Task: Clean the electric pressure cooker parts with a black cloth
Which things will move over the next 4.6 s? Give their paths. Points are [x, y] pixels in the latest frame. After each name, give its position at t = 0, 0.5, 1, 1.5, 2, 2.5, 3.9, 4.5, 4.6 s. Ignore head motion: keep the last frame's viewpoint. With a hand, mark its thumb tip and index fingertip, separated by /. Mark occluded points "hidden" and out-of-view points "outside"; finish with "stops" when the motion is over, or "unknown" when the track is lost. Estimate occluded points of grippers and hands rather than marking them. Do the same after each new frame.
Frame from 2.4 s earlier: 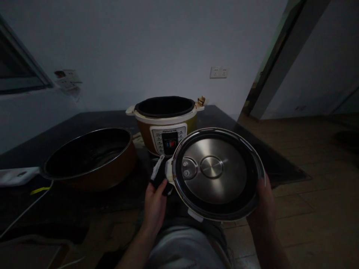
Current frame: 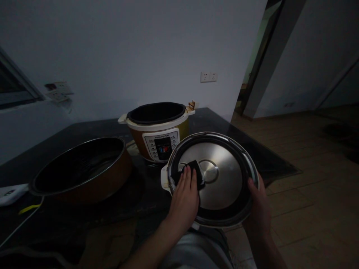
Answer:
black cloth with white edge: [191, 173] [192, 156] [188, 157] [193, 155] [222, 158] [225, 191] [218, 201] [206, 158] [206, 153]
left hand: [191, 191]/[195, 172] [193, 170]/[197, 154] [190, 173]/[192, 158] [195, 169]/[197, 153] [234, 181]/[231, 155] [230, 213]/[234, 201] [218, 226]/[230, 204] [217, 177]/[214, 156] [217, 168]/[213, 149]

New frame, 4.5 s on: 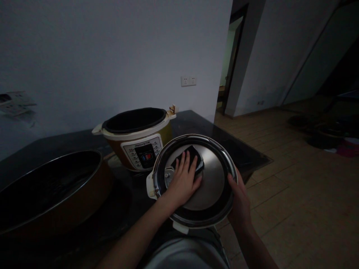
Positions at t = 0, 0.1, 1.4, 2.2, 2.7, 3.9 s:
black cloth with white edge: [190, 161] [189, 155] [195, 169] [200, 195] [182, 180] [178, 197]
left hand: [201, 177]/[197, 157] [201, 169]/[195, 150] [202, 184]/[203, 165] [206, 219]/[211, 194] [192, 198]/[185, 175] [182, 213]/[184, 197]

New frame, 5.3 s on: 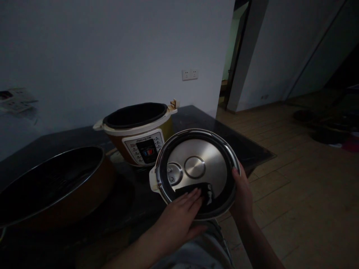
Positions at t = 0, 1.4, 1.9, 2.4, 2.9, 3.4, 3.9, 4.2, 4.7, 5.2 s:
black cloth with white edge: [196, 194] [188, 187] [194, 218] [193, 218] [177, 211] [157, 176] [161, 189] [162, 169] [163, 187] [194, 220]
left hand: [206, 229]/[205, 199] [182, 193]/[188, 187] [188, 227]/[202, 220] [192, 237]/[201, 218] [168, 224]/[180, 212] [147, 189]/[159, 170] [153, 205]/[161, 182] [159, 182]/[165, 166] [157, 200]/[166, 187] [187, 248]/[201, 216]
right hand: [235, 167]/[231, 155] [235, 168]/[233, 154] [235, 168]/[231, 155] [234, 168]/[231, 155] [234, 168]/[232, 154] [234, 168]/[232, 155] [235, 168]/[232, 155] [234, 168]/[232, 155] [235, 168]/[232, 155] [247, 167]/[231, 153]

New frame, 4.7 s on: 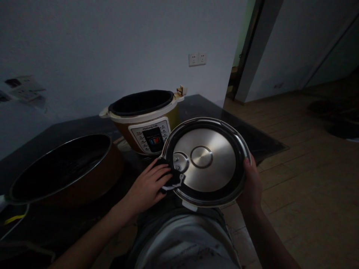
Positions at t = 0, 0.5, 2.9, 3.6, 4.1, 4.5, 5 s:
black cloth with white edge: [170, 175] [201, 207] [250, 165] [226, 128] [225, 129] [247, 158] [229, 132]
left hand: [164, 187]/[173, 175] [193, 231]/[208, 203] [241, 189]/[255, 167] [237, 142]/[225, 122] [227, 146]/[225, 123] [235, 178]/[256, 156] [208, 135]/[230, 125]
right hand: [246, 158]/[243, 145] [259, 158]/[242, 143] [254, 163]/[243, 155] [262, 159]/[244, 146] [262, 159]/[244, 145] [252, 164]/[241, 156] [259, 161]/[244, 146]

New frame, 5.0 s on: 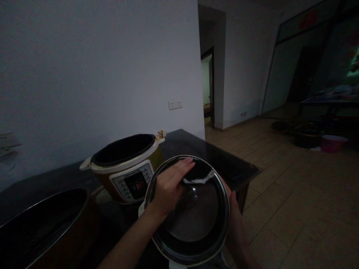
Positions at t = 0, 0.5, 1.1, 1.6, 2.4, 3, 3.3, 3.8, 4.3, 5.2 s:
black cloth with white edge: [196, 171] [187, 158] [170, 164] [153, 185] [146, 200] [159, 172] [166, 161] [156, 174] [153, 180] [147, 200]
left hand: [181, 176]/[195, 166] [184, 170]/[193, 162] [165, 174]/[175, 166] [145, 196]/[158, 187] [144, 211]/[153, 204] [159, 182]/[168, 175] [170, 172]/[175, 169] [154, 186]/[161, 176] [149, 189]/[157, 182] [141, 219]/[153, 203]
right hand: [230, 192]/[218, 178] [225, 192]/[218, 178] [219, 191]/[217, 176] [218, 193]/[217, 178] stops

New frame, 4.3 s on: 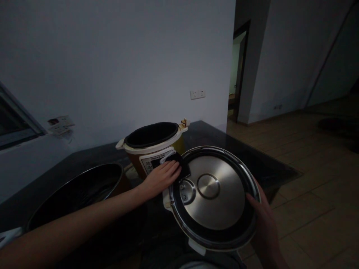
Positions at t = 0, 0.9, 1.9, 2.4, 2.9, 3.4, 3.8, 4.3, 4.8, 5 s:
black cloth with white edge: [176, 166] [170, 183] [172, 188] [171, 207] [170, 191] [187, 227] [183, 214] [178, 185] [180, 209] [191, 230]
left hand: [173, 174]/[180, 169] [165, 199]/[176, 187] [160, 203]/[174, 186] [156, 234]/[166, 206] [162, 214]/[171, 188] [172, 253]/[188, 228] [168, 228]/[184, 216] [168, 196]/[182, 181] [170, 227]/[185, 211] [177, 252]/[194, 230]

